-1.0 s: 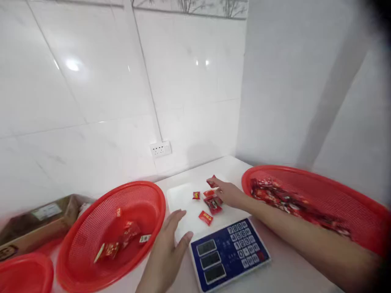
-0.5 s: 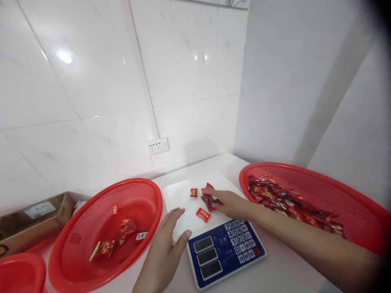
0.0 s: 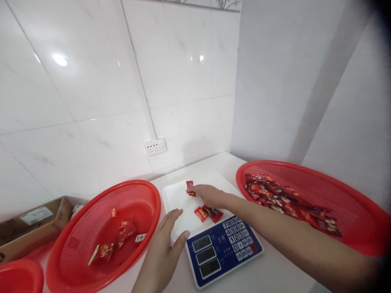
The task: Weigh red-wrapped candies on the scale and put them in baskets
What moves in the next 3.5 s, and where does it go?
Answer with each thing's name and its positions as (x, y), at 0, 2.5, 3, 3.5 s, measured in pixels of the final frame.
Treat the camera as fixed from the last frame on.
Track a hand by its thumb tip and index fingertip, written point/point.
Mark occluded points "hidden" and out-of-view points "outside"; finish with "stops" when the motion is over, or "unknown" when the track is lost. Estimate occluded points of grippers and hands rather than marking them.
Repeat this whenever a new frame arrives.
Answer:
pink and beige wrapped candy: (190, 185) (225, 199) stops
right hand: (201, 196)/(187, 191) (313, 196)/(294, 188) (311, 224)/(301, 219) (276, 181)/(277, 180)

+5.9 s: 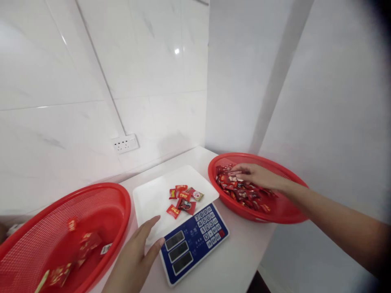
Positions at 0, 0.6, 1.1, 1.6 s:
left hand: (159, 235)/(158, 218) (156, 236)/(156, 217) (157, 223)/(155, 212) (173, 200)/(173, 193)
right hand: (236, 177)/(231, 175) (205, 198)/(199, 196) (213, 285)/outside (215, 279)/(221, 290)

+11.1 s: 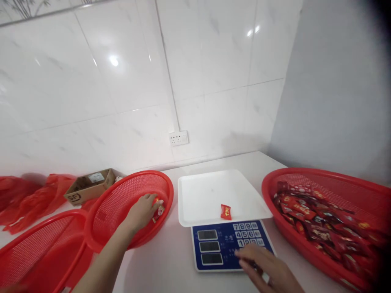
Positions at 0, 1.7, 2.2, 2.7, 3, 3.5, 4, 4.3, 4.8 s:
small red candy with white lettering: hidden hidden hidden hidden (222, 191) (199, 198) stops
dark red wrapped candy: hidden hidden hidden (280, 178) (221, 176) (207, 179) (210, 195) (214, 202) (214, 202)
dark red candy with white picture: hidden hidden hidden hidden hidden hidden hidden (218, 192) (202, 196)
right hand: (240, 262)/(232, 258) (337, 257)/(315, 220) unknown

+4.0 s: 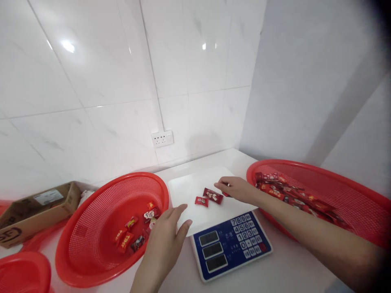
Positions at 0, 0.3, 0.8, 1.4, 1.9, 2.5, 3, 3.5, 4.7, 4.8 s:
dark red wrapped candy: (213, 195) (217, 202) stops
dark red candy with white picture: hidden (216, 191) (208, 198) (210, 194) (211, 188) (217, 185) stops
red candy with black and white lettering: hidden hidden hidden hidden hidden hidden hidden (279, 181) (217, 192) (220, 194)
small dark red wrapped candy: hidden hidden (192, 217) (179, 217) (179, 216) (173, 215) (175, 215) (174, 214) (172, 218) (171, 217)
left hand: (187, 219)/(186, 206) (187, 218)/(187, 206) (198, 215)/(202, 215) (190, 210)/(189, 207) (189, 211)/(188, 208) (187, 209)/(183, 206) (187, 211)/(184, 207) (187, 210)/(181, 205) stops
right hand: (214, 184)/(222, 193) (216, 190)/(213, 190) (208, 216)/(201, 203) (218, 201)/(211, 199) (210, 202)/(202, 195) (235, 191)/(228, 177) (284, 213)/(271, 200) (292, 186)/(290, 189) (220, 200)/(209, 185) (227, 201)/(215, 188)

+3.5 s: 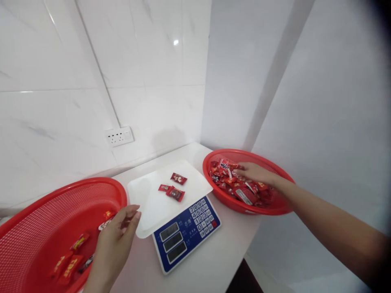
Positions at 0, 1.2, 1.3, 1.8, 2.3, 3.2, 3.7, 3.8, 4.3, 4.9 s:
red candy with black and white lettering: (225, 168) (176, 187) (179, 188) (182, 189) stops
small orange-red wrapped candy: hidden hidden hidden hidden hidden hidden hidden (224, 185) (195, 178) hidden
small dark red wrapped candy: (126, 221) (122, 226) (122, 225) (122, 226) (123, 225) (124, 224) (124, 224) (124, 223) (125, 225) (117, 227)
left hand: (140, 213)/(138, 208) (136, 214)/(138, 210) (136, 214)/(137, 210) (135, 214)/(136, 210) (137, 214)/(136, 210) (138, 213)/(135, 210) (137, 213)/(136, 210) (136, 214)/(135, 211) (139, 213)/(138, 210) (131, 212)/(134, 211)
right hand: (232, 170)/(231, 173) (176, 195)/(167, 182) (182, 194)/(173, 183) (236, 194)/(229, 186) (250, 199)/(239, 193) (245, 179)/(245, 180) (233, 192)/(226, 189) (235, 190)/(232, 192) (195, 184)/(187, 177) (224, 196)/(220, 187)

